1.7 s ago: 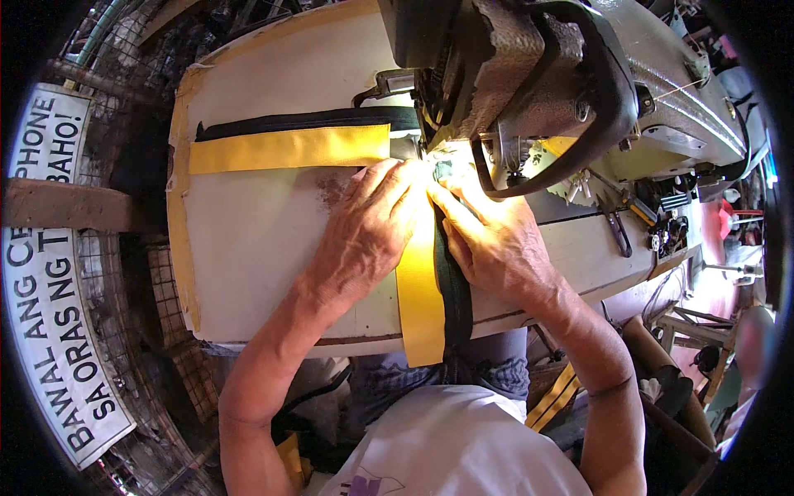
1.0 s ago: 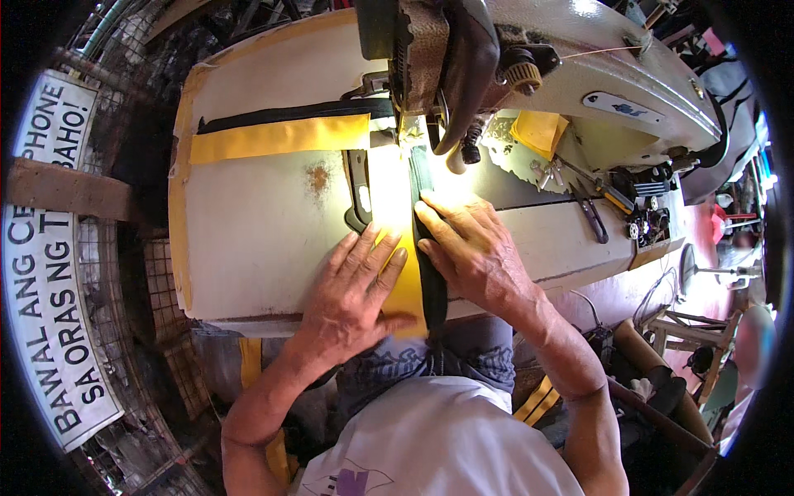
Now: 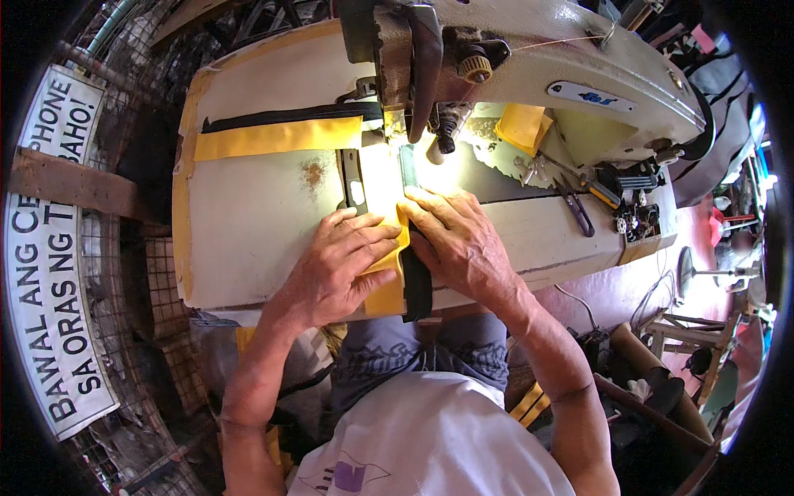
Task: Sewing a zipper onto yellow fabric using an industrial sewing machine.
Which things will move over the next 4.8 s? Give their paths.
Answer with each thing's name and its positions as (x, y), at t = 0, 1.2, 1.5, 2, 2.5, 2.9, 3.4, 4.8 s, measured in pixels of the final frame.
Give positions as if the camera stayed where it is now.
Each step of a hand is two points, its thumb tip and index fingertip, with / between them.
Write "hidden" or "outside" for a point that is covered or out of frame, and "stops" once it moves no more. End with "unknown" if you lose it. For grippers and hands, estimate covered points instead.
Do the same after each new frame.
black zipper with yellow fabric strip: (283, 131) (283, 131) (283, 131) (283, 131) (283, 131) (283, 131) (283, 131) (295, 205)
black zipper with yellow fabric strip: (397, 223) (390, 232) (396, 246) (397, 249) (389, 235) (391, 225) (389, 218) (372, 211)
dark thread snips: (578, 211) (578, 211) (578, 211) (578, 211) (578, 211) (578, 211) (578, 211) (358, 121)
left hand: (393, 275)/(394, 240) (380, 199)/(386, 171) (386, 217)/(380, 184) (389, 220)/(385, 189) (394, 233)/(401, 205) (392, 213)/(393, 192) (390, 216)/(394, 189) (314, 117)/(310, 118)
right hand: (419, 240)/(408, 205) (419, 242)/(409, 205) (416, 254)/(419, 221) (417, 254)/(417, 220) (426, 285)/(415, 242) (426, 258)/(411, 222) (424, 236)/(408, 204) (372, 162)/(383, 144)

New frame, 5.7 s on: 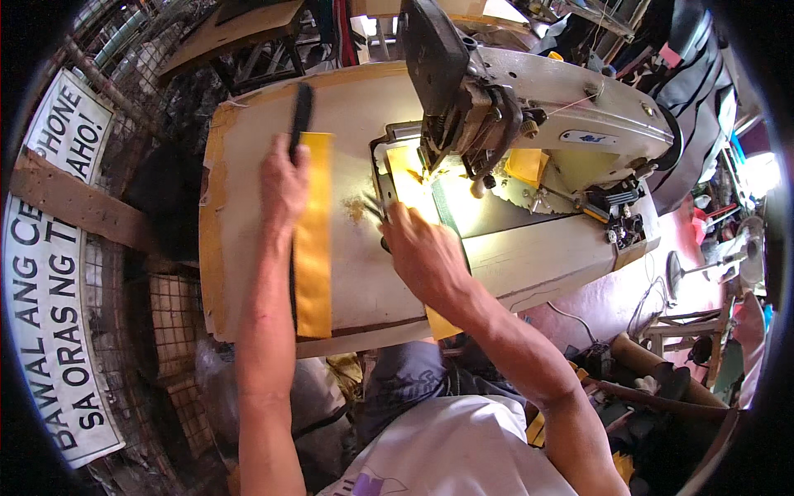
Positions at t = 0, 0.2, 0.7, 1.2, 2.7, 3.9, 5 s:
black zipper with yellow fabric strip: (310, 226) (266, 229) (254, 229) stops
black zipper with yellow fabric strip: (439, 223) (439, 223) (456, 256) (458, 267) (453, 252) (444, 210) (439, 191)
dark thread snips: (373, 207) (527, 224) (558, 235) stops
left hand: (302, 149)/(293, 144) (244, 159)/(229, 151) (438, 332)/(451, 300) (429, 315)/(443, 294) (439, 265)/(432, 229) (431, 260)/(431, 234) (428, 252)/(423, 219)
right hand: (395, 230)/(404, 222) (525, 248)/(529, 224) (477, 328)/(462, 296) (468, 328)/(455, 299) (479, 335)/(457, 308) (470, 298)/(450, 272) (459, 271)/(440, 238)

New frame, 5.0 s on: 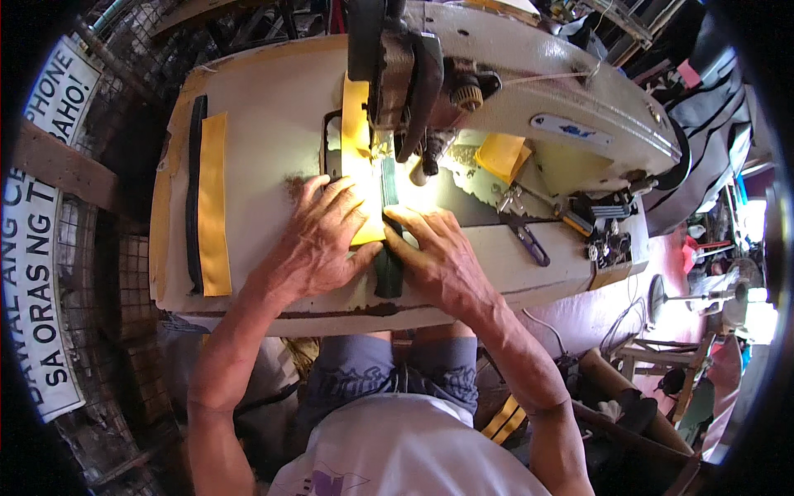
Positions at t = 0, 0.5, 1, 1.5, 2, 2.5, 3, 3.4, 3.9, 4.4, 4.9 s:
black zipper with yellow fabric strip: (370, 174) (367, 179) (365, 174) (367, 172) (366, 160) (364, 148) (359, 135) (362, 120) stops
left hand: (371, 240)/(370, 203) (362, 244)/(372, 225) (355, 241)/(372, 226) (358, 247)/(373, 230) (356, 257)/(374, 236) (351, 237)/(373, 212) (350, 208)/(362, 190) (358, 186)/(362, 175) (368, 172)/(373, 148) (363, 173)/(373, 152) (361, 172)/(371, 155)
right hand: (405, 266)/(386, 228) (400, 301)/(387, 260) (398, 299)/(390, 258) (397, 296)/(390, 257) (406, 292)/(389, 259) (409, 268)/(388, 232) (405, 241)/(384, 203) (685, 125)/(680, 107) (661, 95)/(659, 105) (690, 152)/(686, 150) (675, 143)/(678, 121)

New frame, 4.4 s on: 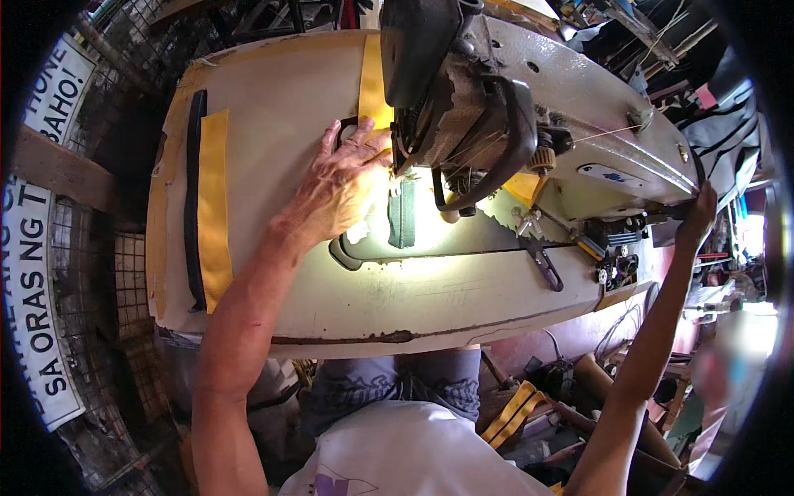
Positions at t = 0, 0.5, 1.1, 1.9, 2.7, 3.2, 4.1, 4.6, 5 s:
black zipper with yellow fabric strip: (208, 203) (208, 203) (208, 203) (208, 203) (208, 203) (186, 191) (332, 283) (321, 303) (319, 306)
black zipper with yellow fabric strip: (377, 120) (375, 122) (276, 194) (278, 197) (277, 172) (289, 160) stops
left hand: (377, 186)/(388, 163) (375, 186)/(386, 166) (345, 212)/(338, 178) (361, 226)/(377, 212) (375, 201)/(384, 186) (198, 221)/(173, 201) (331, 322)/(329, 273) (190, 350)/(172, 345) (243, 366)/(227, 359)
right hand: (702, 178)/(698, 174) (688, 167)/(694, 146) (702, 187)/(687, 183) (606, 257)/(624, 244) (601, 257)/(618, 242) (599, 253)/(617, 239) (421, 321)/(426, 287) (402, 330)/(410, 292) (402, 330)/(412, 291)

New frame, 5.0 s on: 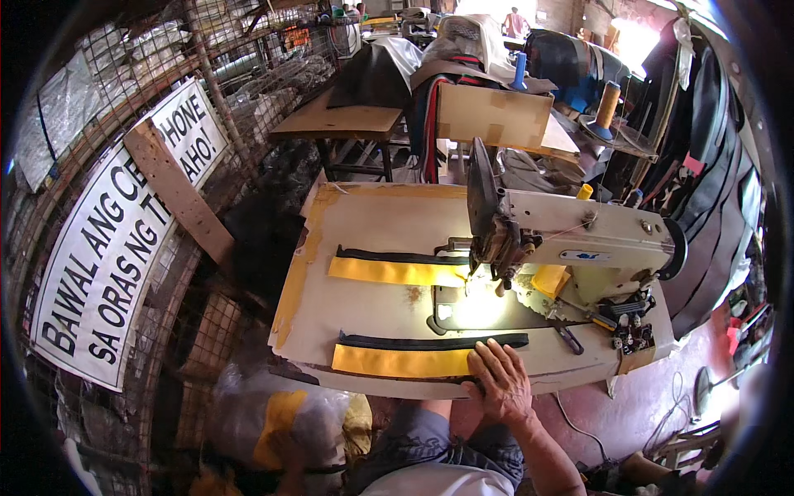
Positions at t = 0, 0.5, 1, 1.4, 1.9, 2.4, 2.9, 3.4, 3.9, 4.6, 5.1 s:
black zipper with yellow fabric strip: (414, 356) (417, 356) (422, 355) (442, 353) (435, 348) (421, 342) (411, 330) stops
yellow fabric strip: (280, 422) (279, 418) (330, 319) (447, 322) (434, 323) (412, 317) (410, 307) stops
left hand: (296, 437)/(282, 428) (277, 431)/(271, 426) (291, 333)/(294, 326) (420, 327)/(413, 316) (396, 328)/(388, 320) (451, 345)/(464, 326) (449, 337)/(462, 316) stops
right hand: (466, 385)/(476, 355) (468, 383)/(478, 354) (463, 384)/(473, 352) (465, 384)/(475, 354) (463, 383)/(474, 352) (457, 381)/(468, 348) (446, 380)/(458, 343) unknown

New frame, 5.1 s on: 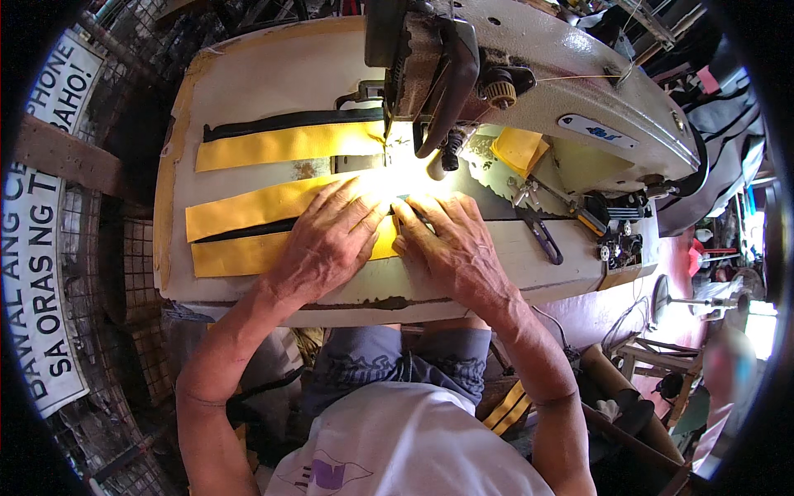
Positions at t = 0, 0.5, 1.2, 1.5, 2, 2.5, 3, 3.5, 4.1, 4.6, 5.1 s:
black zipper with yellow fabric strip: (285, 246) (281, 240) (275, 234) (276, 225) (272, 210) (268, 203) (257, 202) (408, 234) (414, 228) (420, 220) (424, 236)
black zipper with yellow fabric strip: (292, 136) (292, 136) (292, 136) (292, 136) (292, 136) (292, 136) (292, 136) (292, 136) (292, 136) (292, 136) (259, 131)
yellow fabric strip: (292, 202) (291, 193) (286, 185) (287, 173) (288, 164) (286, 158) (279, 159) (365, 248) (369, 239) (377, 238) (382, 238)
black sewing machine handwheel: (697, 167) (697, 167) (697, 167) (697, 167) (697, 167) (701, 148) (699, 146) (698, 168) stops
left hand: (372, 232)/(387, 205) (374, 222)/(389, 195) (373, 216)/(382, 190) (372, 207)/(381, 183) (370, 202)/(380, 170) (367, 192)/(380, 164) (341, 188)/(350, 153) (388, 226)/(385, 208) (368, 216)/(375, 193) (377, 218)/(382, 196) (336, 108)/(326, 89)
right hand: (406, 244)/(400, 210) (396, 238)/(400, 197) (392, 231)/(399, 190) (390, 224)/(398, 180) (664, 207)/(675, 178) (691, 111)/(683, 92) (694, 94)/(698, 85) (416, 276)/(415, 247) (386, 306)/(387, 269) (394, 293)/(398, 255) (550, 245)/(559, 224)

